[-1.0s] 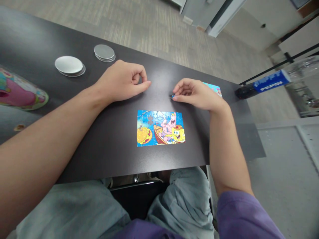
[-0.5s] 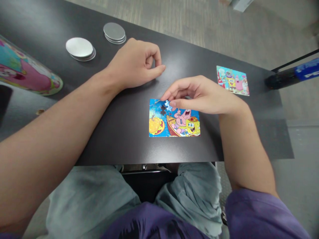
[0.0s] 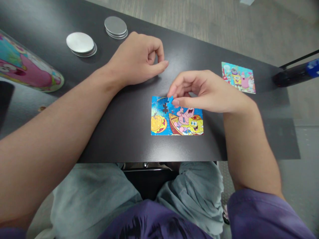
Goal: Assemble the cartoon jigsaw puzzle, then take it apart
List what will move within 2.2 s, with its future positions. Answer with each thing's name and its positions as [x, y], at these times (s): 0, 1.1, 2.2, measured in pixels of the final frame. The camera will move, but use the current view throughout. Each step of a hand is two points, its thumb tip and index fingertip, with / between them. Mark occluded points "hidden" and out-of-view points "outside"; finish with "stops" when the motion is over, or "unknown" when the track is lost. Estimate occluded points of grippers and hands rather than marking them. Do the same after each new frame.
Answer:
small blue jigsaw piece: [171, 101] [173, 100] [164, 105]
right hand: [168, 108]/[171, 101] [171, 111]/[177, 101] [164, 111]/[167, 107]

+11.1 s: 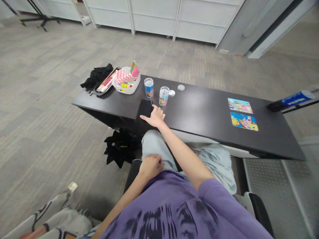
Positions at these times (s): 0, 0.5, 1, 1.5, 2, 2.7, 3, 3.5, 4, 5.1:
turquoise SpongeBob characters jigsaw puzzle: [240, 106] [240, 106] [240, 106] [240, 106] [240, 106] [240, 106] [238, 106] [220, 105] [201, 110] [195, 112]
right hand: [141, 116]/[151, 105] [139, 118]/[151, 105] [137, 118]/[149, 104] [182, 123]/[183, 112] [232, 123]/[239, 119] [224, 112]/[226, 108] [217, 111]/[222, 106] [200, 114]/[202, 109] [203, 117]/[203, 110] [201, 118]/[201, 108]

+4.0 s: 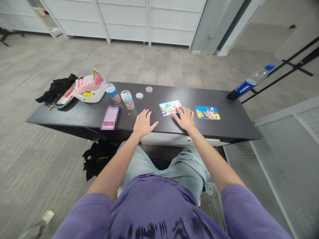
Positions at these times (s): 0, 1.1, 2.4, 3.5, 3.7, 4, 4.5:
left hand: [157, 122]/[151, 112] [163, 114]/[157, 107] [165, 116]/[162, 112] [170, 114]/[167, 107] [170, 115]/[169, 109] [171, 115]/[170, 110] [174, 114]/[172, 111]

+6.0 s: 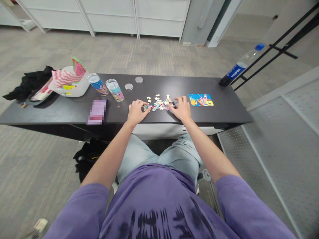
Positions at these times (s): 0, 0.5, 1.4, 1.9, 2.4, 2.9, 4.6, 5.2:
left hand: [149, 108]/[148, 107] [148, 106]/[149, 104] [147, 102]/[147, 100] [148, 103]/[148, 101] [151, 103]/[151, 99] [154, 103]/[155, 97] [146, 107]/[142, 103] [147, 108]/[142, 103]
right hand: [168, 104]/[172, 100] [167, 104]/[166, 102] [167, 105]/[168, 102] [165, 106]/[168, 101] [152, 111]/[156, 96] [151, 103]/[151, 100] [155, 91]/[157, 94] [164, 73]/[162, 80]

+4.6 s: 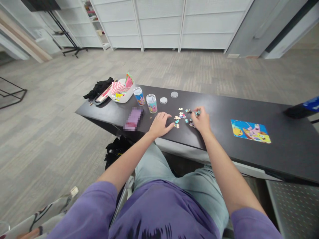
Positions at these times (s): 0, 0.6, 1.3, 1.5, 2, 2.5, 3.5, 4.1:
handful of loose jigsaw pieces: [197, 114] [197, 108] [187, 110] [186, 108] [175, 95] [168, 95] [169, 97] [165, 98]
turquoise cartoon puzzle canister: [152, 104] [152, 104] [152, 104] [152, 104] [156, 107] [159, 108] stops
left hand: [176, 124]/[172, 119] [176, 124]/[172, 118] [166, 117]/[159, 107] [159, 110]/[145, 100] [160, 112]/[154, 102] [162, 114]/[158, 104] stops
right hand: [188, 109]/[190, 112] [204, 92]/[199, 99] [192, 90]/[192, 104] [188, 89]/[189, 103] [181, 72]/[179, 91] [169, 74]/[171, 91] [177, 75]/[171, 92] [176, 77]/[163, 94]

